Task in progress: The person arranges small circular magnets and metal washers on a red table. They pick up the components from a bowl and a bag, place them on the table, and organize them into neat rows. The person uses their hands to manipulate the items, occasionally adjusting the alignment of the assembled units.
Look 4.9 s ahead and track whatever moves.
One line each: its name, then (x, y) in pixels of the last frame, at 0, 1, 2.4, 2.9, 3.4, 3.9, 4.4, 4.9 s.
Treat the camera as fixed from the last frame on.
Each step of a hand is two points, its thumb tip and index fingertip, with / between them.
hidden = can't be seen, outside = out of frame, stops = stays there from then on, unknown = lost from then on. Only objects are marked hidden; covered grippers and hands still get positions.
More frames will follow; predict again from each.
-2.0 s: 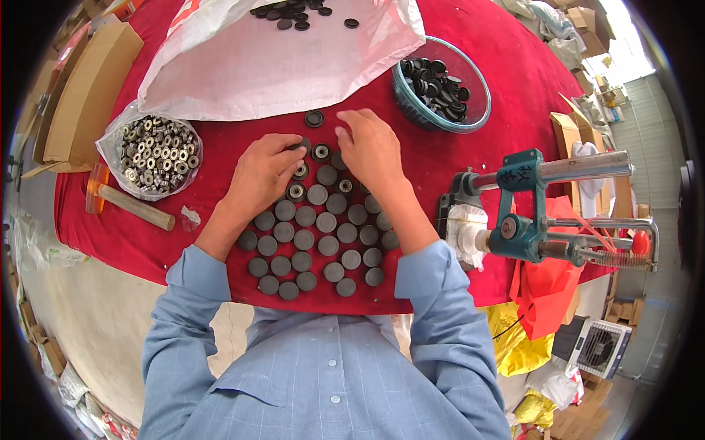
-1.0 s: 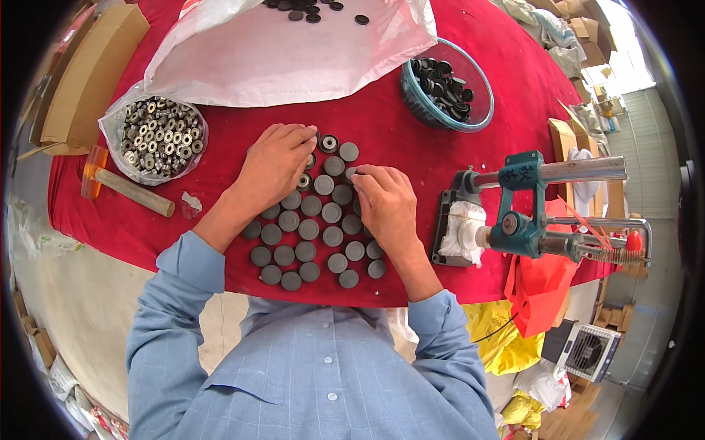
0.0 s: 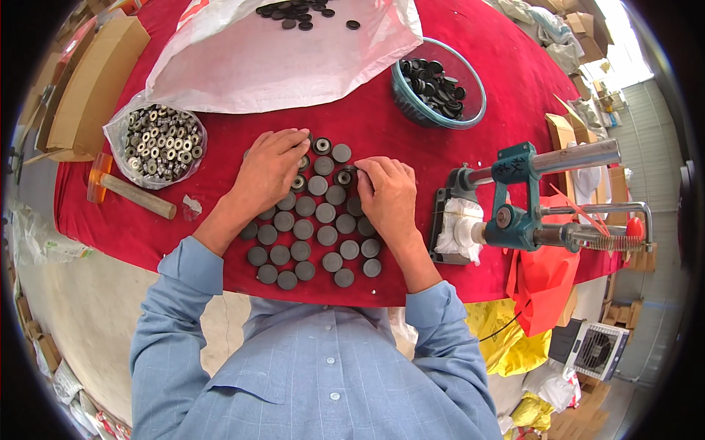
black round cap: hidden hidden hidden hidden (353, 119) (292, 168) (300, 179) (302, 180)
black round cap: hidden hidden hidden (420, 64) (329, 115) (269, 180) (216, 201) (225, 205)
left hand: (295, 162)/(306, 141) (295, 163)/(305, 142) (426, 80)/(434, 76) (428, 66)/(435, 61) (353, 128)/(357, 123) (295, 149)/(305, 161) (209, 171)/(225, 163) (220, 174)/(234, 167)
right hand: (360, 173)/(360, 165) (356, 206)/(345, 186) (335, 188)/(333, 184) (338, 185)/(335, 178) (360, 140)/(371, 122) (308, 171)/(302, 142) (300, 191)/(300, 176) (309, 205)/(301, 182)

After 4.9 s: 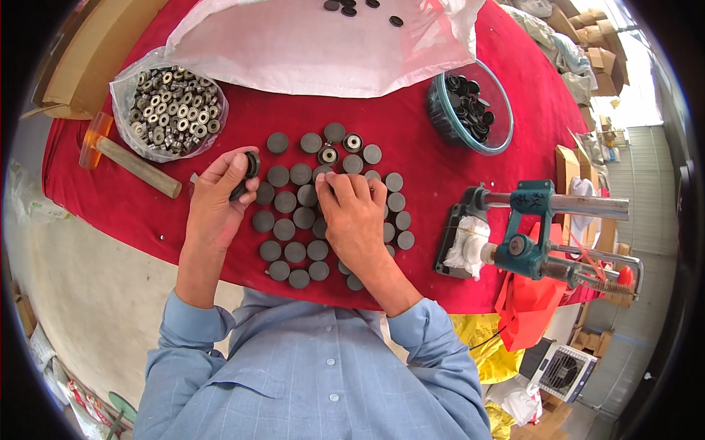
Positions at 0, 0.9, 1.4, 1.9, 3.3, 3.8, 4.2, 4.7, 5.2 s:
black round cap: (251, 164) (360, 144) (350, 140) (348, 141) (354, 142) stops
black round cap: (238, 190) (251, 176) (259, 168) (276, 172) (334, 155) (333, 156) (336, 160) (331, 160) (338, 153)
left hand: (237, 156)/(252, 149) (295, 167)/(300, 149) (262, 176)/(270, 154) (269, 174)/(280, 155) (314, 191)/(321, 153) (305, 187)/(316, 155) (308, 185)/(317, 156) (300, 186)/(315, 158) (283, 158)/(286, 131)
right hand: (327, 202)/(323, 177) (365, 154)/(366, 137) (353, 151)/(353, 137) (354, 152)/(353, 136) (398, 257)/(399, 240) (404, 249)/(412, 231) stops

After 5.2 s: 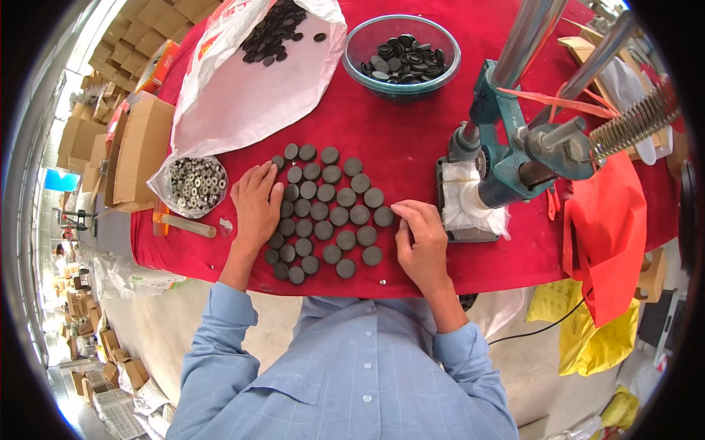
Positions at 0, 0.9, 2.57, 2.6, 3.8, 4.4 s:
left hand: (277, 186)/(272, 165) (325, 174)/(313, 148) (265, 220)/(243, 192) (262, 215)/(244, 188) (275, 190)/(261, 166) (340, 206)/(330, 170)
right hand: (404, 223)/(397, 206) (421, 221)/(412, 205) (336, 287)/(325, 256) (333, 301)/(316, 279) (317, 320)/(317, 317) (314, 320)/(312, 319)

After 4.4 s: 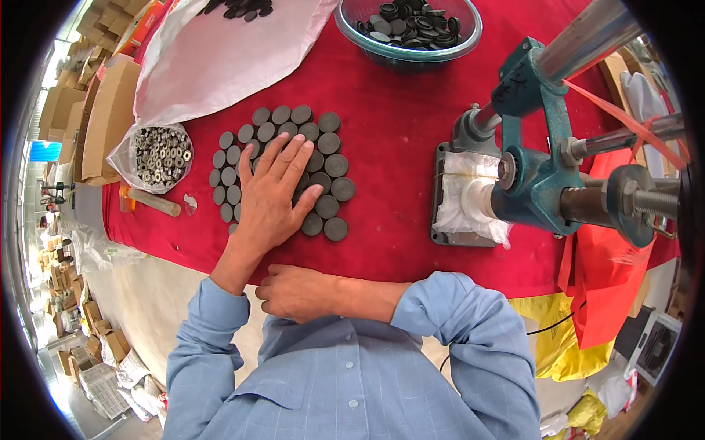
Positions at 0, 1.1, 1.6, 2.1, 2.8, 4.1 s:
left hand: (316, 187)/(308, 144) (338, 197)/(340, 160) (285, 177)/(277, 149) (277, 200)/(277, 169) (315, 209)/(322, 181) (240, 252)/(232, 238)

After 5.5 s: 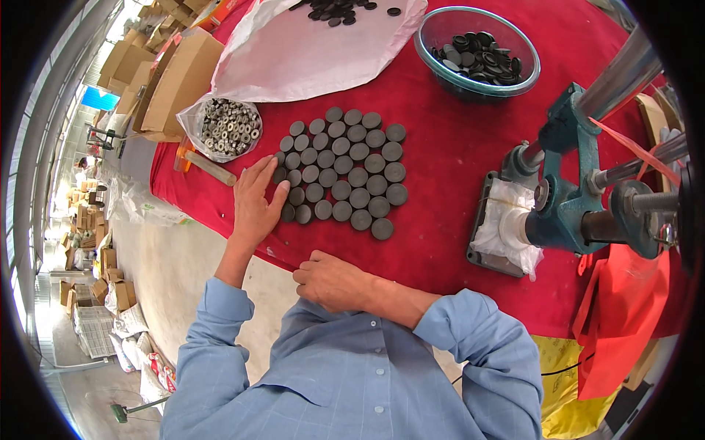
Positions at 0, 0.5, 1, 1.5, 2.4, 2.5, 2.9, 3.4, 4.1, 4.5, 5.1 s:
left hand: (282, 185)/(276, 160) (286, 187)/(281, 163) (324, 172)/(321, 144) (322, 172)/(321, 145) (343, 186)/(345, 153) (345, 183)/(347, 152) (352, 173)/(349, 139) (376, 156)/(374, 123) (371, 246)/(375, 225) (379, 246)/(387, 232) (305, 204)/(302, 179)
right hand: (316, 295)/(317, 295) (314, 297)/(317, 298) (312, 301)/(315, 301) (310, 301)/(315, 300) (313, 301)/(316, 299) (317, 299)/(316, 297) (314, 294)/(316, 292) (315, 300)/(316, 297) (312, 292)/(307, 290) (311, 292)/(295, 285) (320, 299)/(322, 299)

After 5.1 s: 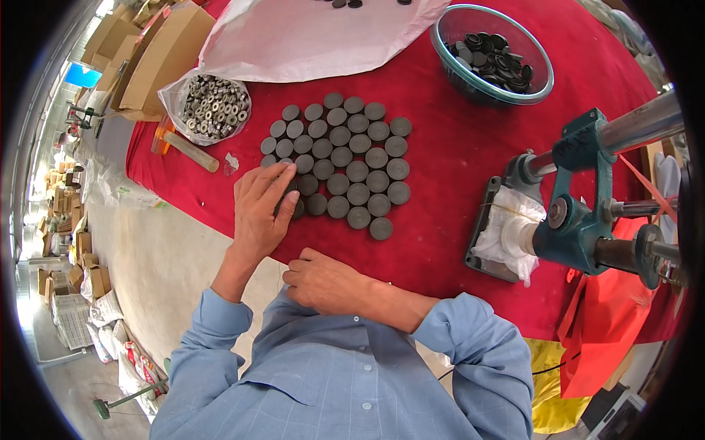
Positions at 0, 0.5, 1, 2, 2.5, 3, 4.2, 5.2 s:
left hand: (295, 195)/(294, 168) (296, 198)/(300, 173) (306, 216)/(311, 194) (288, 216)/(293, 190) (285, 238)/(289, 211) (281, 241)/(283, 213) (300, 165)/(281, 115) (348, 185)/(338, 122)

